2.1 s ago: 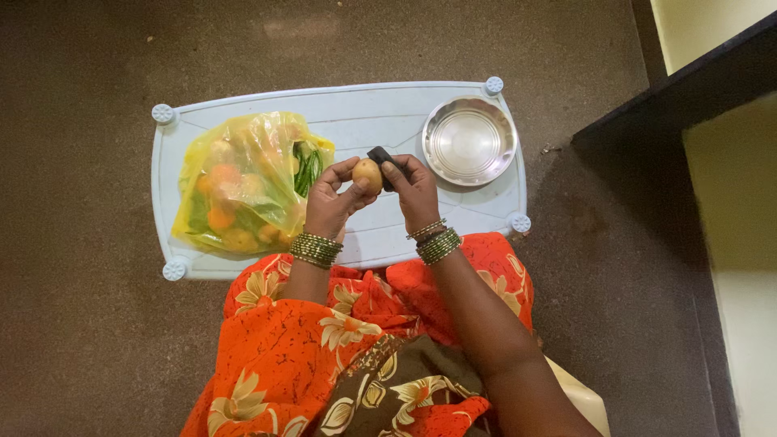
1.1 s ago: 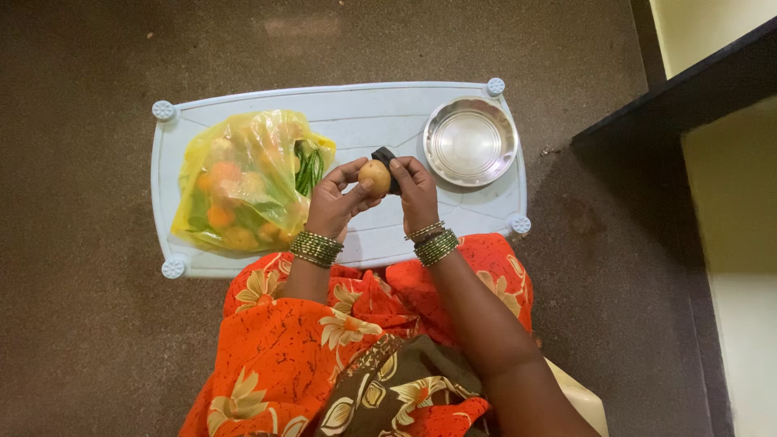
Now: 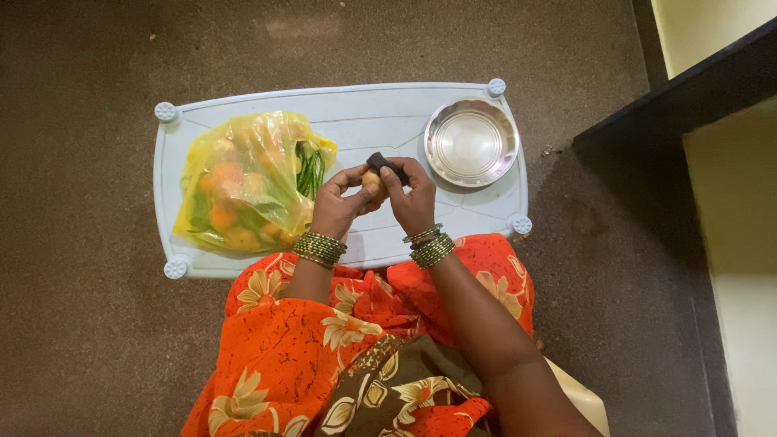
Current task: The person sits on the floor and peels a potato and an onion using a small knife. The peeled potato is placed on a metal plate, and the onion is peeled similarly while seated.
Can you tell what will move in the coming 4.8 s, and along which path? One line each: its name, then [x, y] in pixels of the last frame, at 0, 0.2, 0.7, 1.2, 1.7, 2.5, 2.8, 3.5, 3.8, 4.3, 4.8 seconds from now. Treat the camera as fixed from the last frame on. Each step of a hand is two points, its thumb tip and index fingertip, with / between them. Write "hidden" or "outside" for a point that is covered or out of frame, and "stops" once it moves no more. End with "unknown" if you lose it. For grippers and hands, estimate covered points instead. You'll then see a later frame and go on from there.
left hand: [373, 187]/[370, 169] [373, 186]/[370, 168] [369, 185]/[364, 167] [368, 184]/[364, 169] [368, 187]/[364, 169] [372, 186]/[365, 167] [371, 186]/[365, 166] [364, 180]/[362, 161] [362, 179]/[360, 161] [357, 176]/[356, 159] [357, 175]/[356, 159]
right hand: [385, 169]/[386, 162] [381, 172]/[384, 163] [376, 177]/[377, 164] [372, 179]/[376, 165] [374, 176]/[377, 165] [382, 169]/[384, 163] [384, 165]/[383, 162] [393, 163]/[384, 168] [394, 163]/[383, 169] [389, 166]/[382, 171] [387, 168]/[380, 168]

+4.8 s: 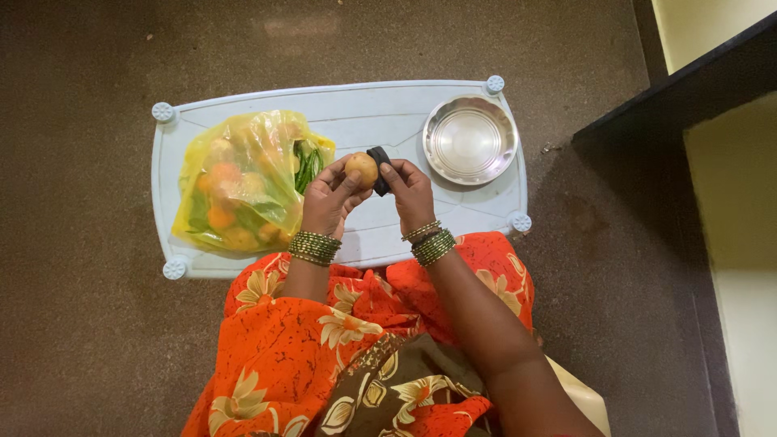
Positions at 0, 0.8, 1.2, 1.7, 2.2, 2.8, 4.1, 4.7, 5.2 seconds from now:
small black scrubbing cloth: [380, 166] [378, 161] [375, 161] [369, 163] [363, 163] [357, 165] [377, 171] stops
right hand: [385, 166]/[379, 166] [383, 167]/[379, 160] [380, 169]/[378, 159] [376, 172]/[375, 154] [370, 177]/[368, 156] [366, 183]/[359, 155] [378, 172]/[375, 155] [383, 170]/[374, 163] [381, 169]/[377, 154]

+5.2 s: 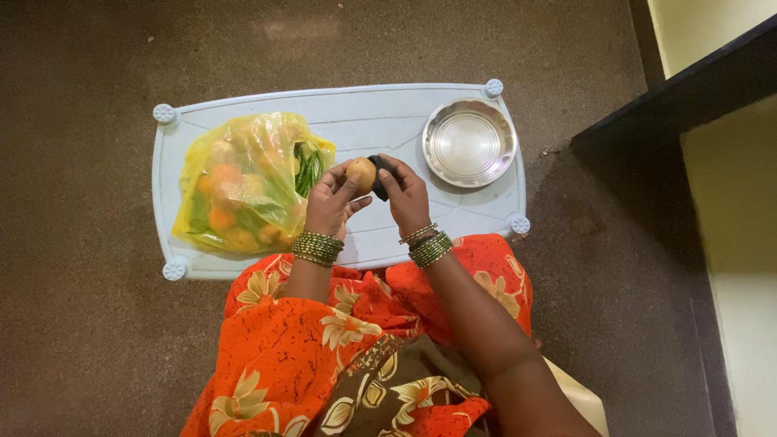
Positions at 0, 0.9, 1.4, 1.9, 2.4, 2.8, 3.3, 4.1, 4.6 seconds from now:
small black scrubbing cloth: [380, 174] [370, 172] [362, 171] [371, 169] [379, 166] [378, 172] [377, 170] [373, 176] [379, 176]
right hand: [382, 172]/[379, 157] [364, 183]/[368, 154] [365, 185]/[359, 161] [369, 173]/[367, 152] [376, 169]/[375, 151] [381, 165]/[375, 155] [374, 174]/[374, 155] [358, 191]/[368, 156] [359, 190]/[371, 156]

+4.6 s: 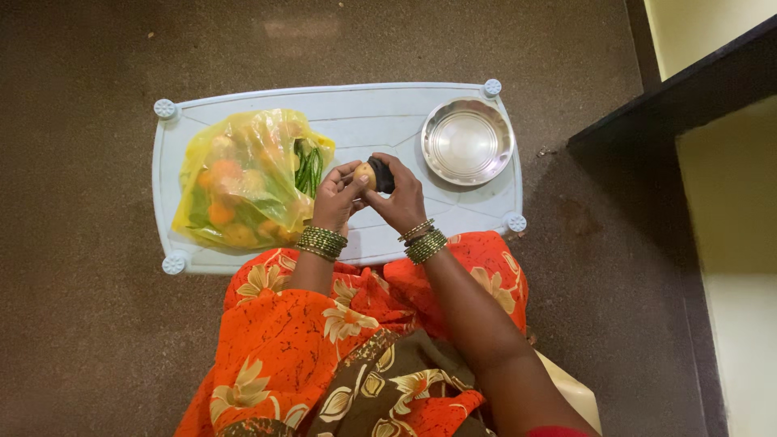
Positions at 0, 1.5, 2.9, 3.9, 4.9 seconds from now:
small brown potato: [364, 176] [446, 117] [448, 119] [446, 130] [446, 130]
small black scrubbing cloth: [382, 175] [456, 116] [465, 101] [380, 157] [366, 174]
left hand: [364, 177]/[360, 165] [380, 192]/[374, 183] [380, 196]/[371, 185] [336, 176]/[324, 165] [292, 154]/[291, 145]
right hand: [362, 188]/[375, 155] [439, 125]/[461, 106] [463, 107]/[468, 93] [385, 163]/[381, 148] [372, 181]/[367, 169]

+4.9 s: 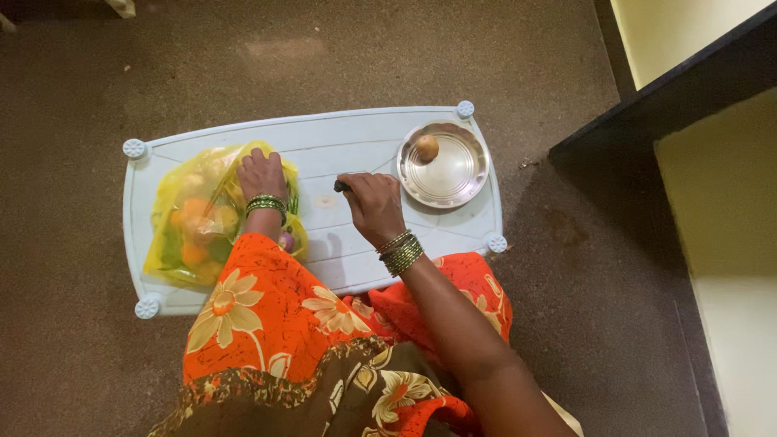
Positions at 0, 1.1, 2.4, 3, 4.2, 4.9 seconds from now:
small black scrubbing cloth: [341, 186] [349, 191] [367, 228] [347, 228] [377, 216] [379, 210]
purple onion: hidden [335, 212] [351, 230] [344, 226] [366, 228] [369, 224]
left hand: [273, 173]/[273, 165] [336, 222]/[326, 202] [348, 239]/[343, 219] [350, 235]/[343, 216] [360, 246]/[356, 220] [198, 377]/[183, 339]
right hand: [347, 193]/[341, 181] [349, 186]/[344, 176] [370, 217]/[363, 214] [358, 237]/[349, 223] [373, 223]/[373, 210] [381, 215]/[375, 203]

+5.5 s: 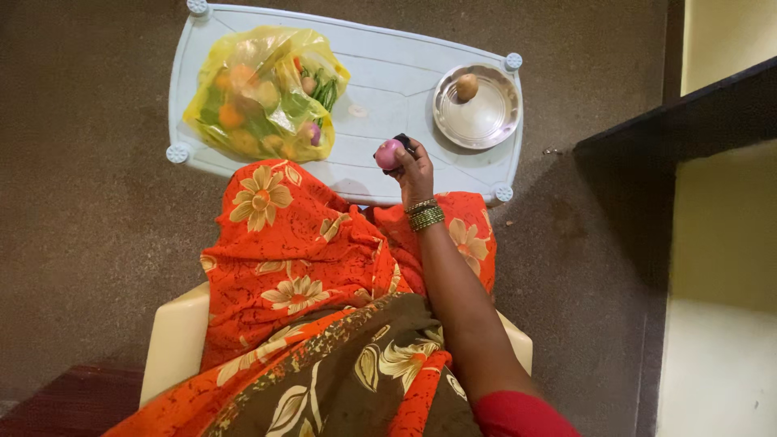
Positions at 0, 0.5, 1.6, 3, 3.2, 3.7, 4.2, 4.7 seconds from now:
small black scrubbing cloth: [403, 144] [408, 145] [415, 127] [367, 137] [373, 139] [387, 146] stops
purple onion: [390, 155] [394, 154] [399, 138] [361, 144] [364, 146] stops
left hand: [106, 306]/[92, 268] [93, 302]/[81, 267] [43, 220]/[54, 177] [364, 157]/[360, 128] [365, 159]/[360, 132] [368, 165]/[365, 135] [367, 162]/[363, 134] [365, 159]/[362, 133]
right hand: [401, 149]/[401, 139] [407, 151]/[408, 138] [415, 136]/[415, 123] [376, 147]/[373, 128] [381, 144]/[377, 126] [399, 142]/[387, 134] [394, 144]/[384, 136] [391, 144]/[387, 133]

